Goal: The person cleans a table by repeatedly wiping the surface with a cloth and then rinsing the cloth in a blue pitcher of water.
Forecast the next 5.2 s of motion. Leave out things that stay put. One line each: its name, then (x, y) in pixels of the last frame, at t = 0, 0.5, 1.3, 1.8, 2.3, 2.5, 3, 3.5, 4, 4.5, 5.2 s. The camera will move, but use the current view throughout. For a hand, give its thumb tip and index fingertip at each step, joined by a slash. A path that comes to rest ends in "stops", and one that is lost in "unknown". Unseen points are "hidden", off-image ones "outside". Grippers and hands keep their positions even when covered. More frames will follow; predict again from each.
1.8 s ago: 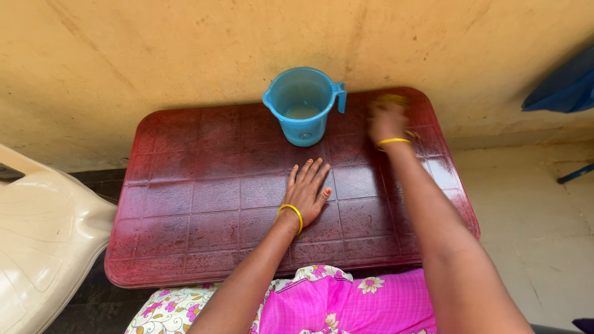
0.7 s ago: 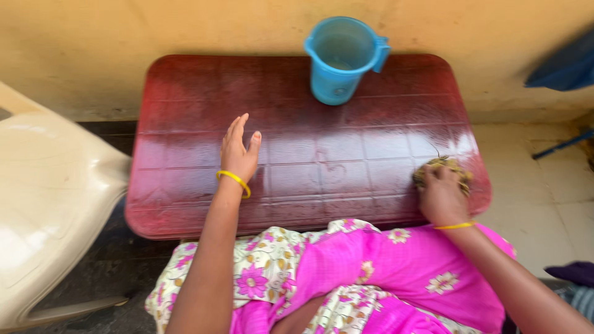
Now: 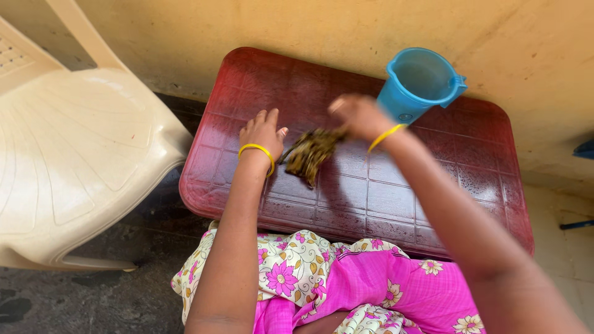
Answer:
yellow and black patterned cloth: (312, 152) (279, 118) (442, 228) (425, 185) (387, 161) (430, 146) (446, 194) (397, 165) (455, 119) (487, 176) (354, 187)
left hand: (286, 132)/(274, 111) (259, 110)/(250, 93) (314, 139)/(312, 121) (338, 159)/(339, 140) (349, 162)/(354, 139) (353, 163)/(356, 141) (354, 161)/(359, 141) (353, 162)/(356, 142) (355, 162)/(357, 143) (356, 160)/(359, 141) (353, 157)/(356, 138)
right hand: (333, 114)/(333, 118) (263, 138)/(270, 132) (462, 231)/(448, 233) (443, 172)/(429, 166) (397, 192)/(386, 179) (432, 166)/(432, 154) (455, 198)/(462, 214) (418, 184)/(405, 175) (468, 109)/(469, 100) (505, 206)/(500, 190) (352, 211)/(351, 195)

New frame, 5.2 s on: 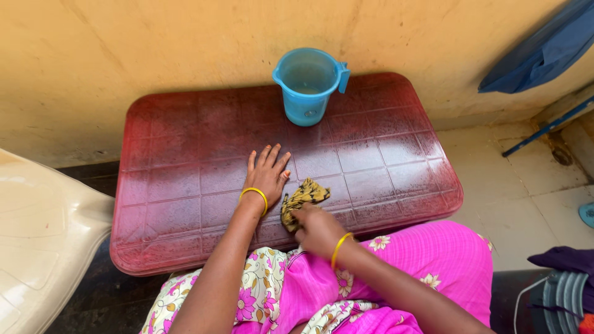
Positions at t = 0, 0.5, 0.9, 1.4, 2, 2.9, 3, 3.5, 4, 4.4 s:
yellow and black patterned cloth: (302, 200) (404, 174) (323, 150) (236, 216) (427, 170) (389, 152) (389, 152) (443, 150) (386, 73) (365, 154)
left hand: (289, 172)/(288, 153) (290, 172)/(289, 154) (271, 155)/(271, 139) (204, 144)/(203, 130) (279, 174)/(275, 153) (292, 174)/(292, 151) (325, 173)/(328, 149) (431, 192)/(444, 173) (388, 104)/(380, 93) (347, 182)/(341, 161)
right hand: (302, 227)/(297, 210) (450, 162)/(449, 158) (314, 167)/(310, 156) (260, 231)/(253, 233) (425, 187)/(425, 186) (460, 131)/(465, 128) (454, 125)/(460, 119) (455, 117)/(459, 112) (448, 120)/(451, 115) (444, 121)/(444, 117)

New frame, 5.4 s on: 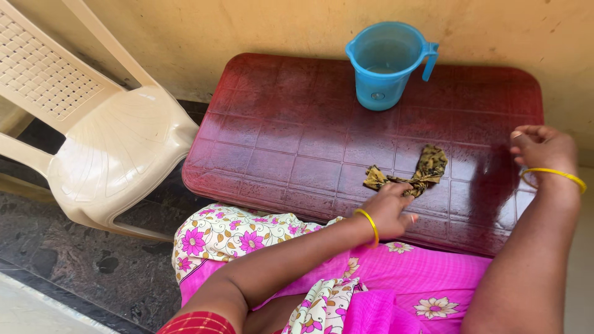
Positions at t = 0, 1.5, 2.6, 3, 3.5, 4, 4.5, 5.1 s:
yellow and black patterned cloth: (416, 176) (200, 161) (337, 162) (320, 146) (524, 156) (303, 158) (312, 114) (266, 64)
left hand: (412, 216)/(409, 194) (202, 170)/(193, 162) (288, 127)/(280, 107) (285, 142)/(281, 119) (283, 142)/(276, 120) (270, 135)/(267, 122) (251, 129)/(248, 126) (237, 121)/(214, 101)
right hand: (516, 134)/(517, 132) (493, 137)/(498, 133) (473, 127)/(474, 119) (345, 173)/(340, 166) (506, 188)/(516, 176) (291, 193)/(280, 184) (326, 90)/(335, 87) (259, 91)/(263, 80)

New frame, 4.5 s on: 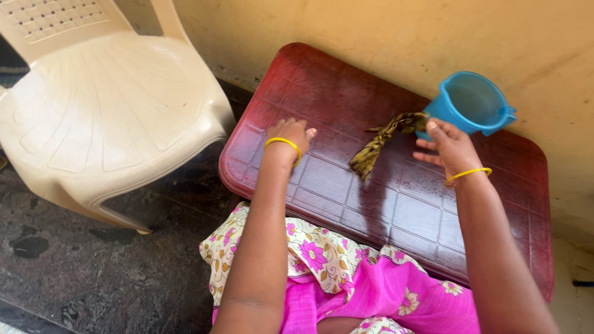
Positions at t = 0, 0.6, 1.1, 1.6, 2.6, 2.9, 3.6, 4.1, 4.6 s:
yellow and black patterned cloth: (383, 139) (325, 61) (295, 209) (483, 255) (450, 168) (549, 228) (333, 173) (395, 114) (433, 164)
left hand: (314, 131)/(303, 125) (308, 119)/(290, 85) (300, 122)/(291, 98) (328, 148)/(327, 131) (328, 149)/(326, 137) (331, 150)/(327, 137) (329, 128)/(321, 118) (328, 131)/(319, 119) (332, 143)/(328, 135)
right hand: (427, 127)/(423, 124) (312, 87)/(317, 76) (321, 216)/(303, 210) (510, 254)/(495, 253) (460, 190)/(457, 185) (533, 238)/(540, 233) (330, 213)/(315, 202) (373, 141)/(366, 125) (453, 202)/(440, 184)

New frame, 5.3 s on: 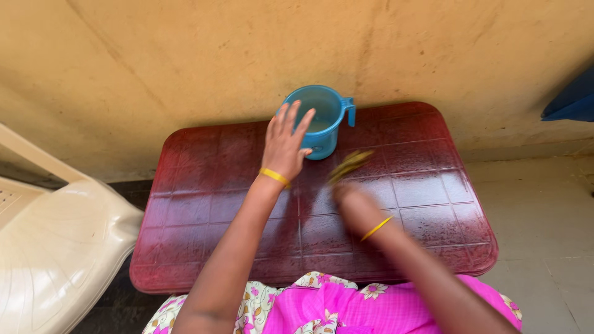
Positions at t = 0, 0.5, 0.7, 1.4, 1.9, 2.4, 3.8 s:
yellow and black patterned cloth: (347, 167) (260, 207) (312, 147) (460, 153) (369, 154) hidden (373, 146)
blue plastic pitcher: (316, 121) (279, 111) (275, 128) (362, 164) (374, 172) stops
left hand: (307, 153)/(309, 115) (288, 134)/(287, 128) (282, 150)/(282, 145) (356, 200)/(367, 184) (342, 165)/(344, 136) (361, 183)/(368, 179) (349, 135)/(358, 128)
right hand: (348, 207)/(336, 200) (285, 219)/(271, 214) (325, 168)/(317, 161) (476, 143)/(470, 131) (397, 141)/(395, 125) (418, 146)/(414, 139) (378, 162)/(383, 132)

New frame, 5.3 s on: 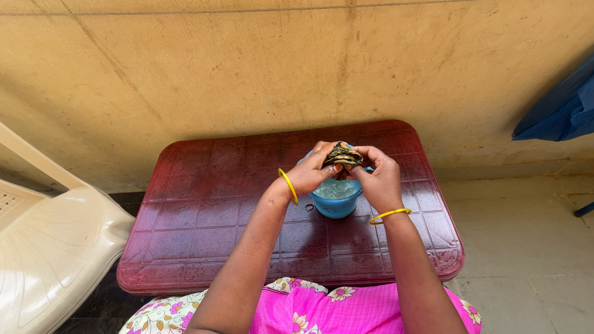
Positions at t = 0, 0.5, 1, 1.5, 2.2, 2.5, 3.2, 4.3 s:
yellow and black patterned cloth: (342, 158) (335, 160) (342, 163) (339, 160) (339, 153) (341, 160) hidden (269, 149)
left hand: (341, 169)/(344, 141) (339, 169)/(340, 166) (345, 178)/(345, 157) (339, 173)/(348, 162) (337, 159)/(341, 159) (347, 171)/(343, 172) (337, 165)/(340, 158) (256, 229)/(253, 204)
right hand: (347, 165)/(350, 151) (351, 167)/(343, 144) (349, 157)/(350, 153) (344, 165)/(340, 147) (342, 161)/(341, 136) (348, 145)/(356, 157) (353, 144)/(357, 158) (369, 167)/(374, 162)

